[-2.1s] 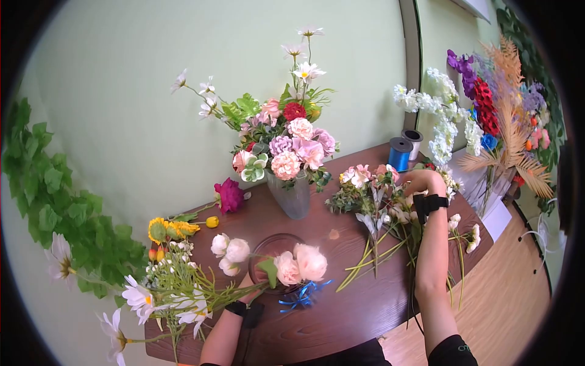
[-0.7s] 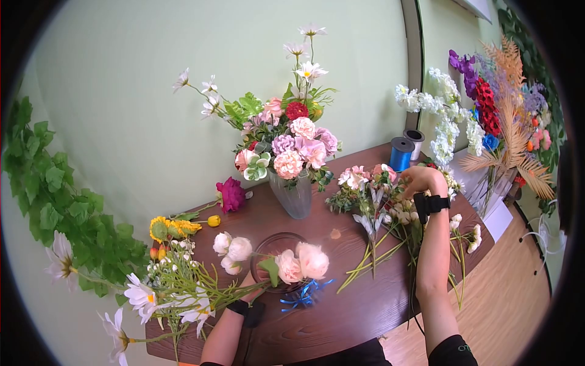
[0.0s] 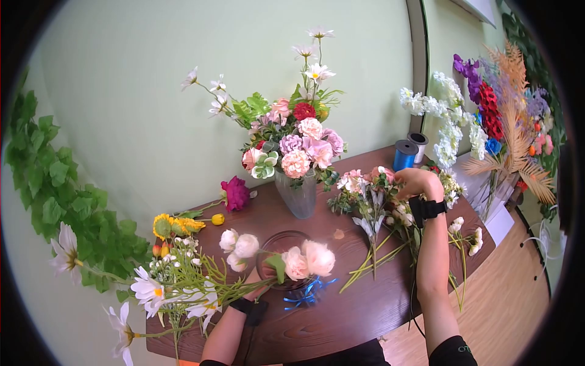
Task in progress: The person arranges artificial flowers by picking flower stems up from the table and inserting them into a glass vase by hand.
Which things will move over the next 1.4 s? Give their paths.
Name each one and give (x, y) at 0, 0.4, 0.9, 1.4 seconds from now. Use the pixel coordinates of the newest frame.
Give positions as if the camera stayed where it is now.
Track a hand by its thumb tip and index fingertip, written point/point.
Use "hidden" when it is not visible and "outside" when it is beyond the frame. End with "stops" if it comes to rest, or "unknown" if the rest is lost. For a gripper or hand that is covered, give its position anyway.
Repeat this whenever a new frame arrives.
pink hydrangea bunch with green leaves: (364, 189) (358, 192) (340, 198) (341, 198)
right hand: (400, 199)/(396, 181) (389, 199)/(390, 187) (366, 205)/(364, 202) (370, 206)/(366, 200)

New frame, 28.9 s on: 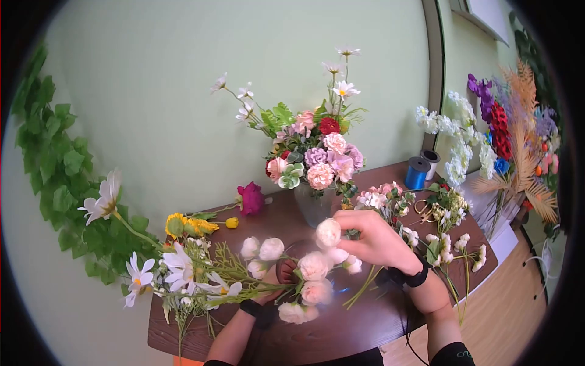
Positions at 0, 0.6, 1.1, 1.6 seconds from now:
left hand: (290, 270)/(294, 269) (298, 272)/(301, 271) (294, 268)/(297, 268) (269, 335)/(277, 328)
right hand: (334, 245)/(325, 235) (385, 218)/(380, 211) (401, 211)/(398, 206) (412, 209)/(413, 208)

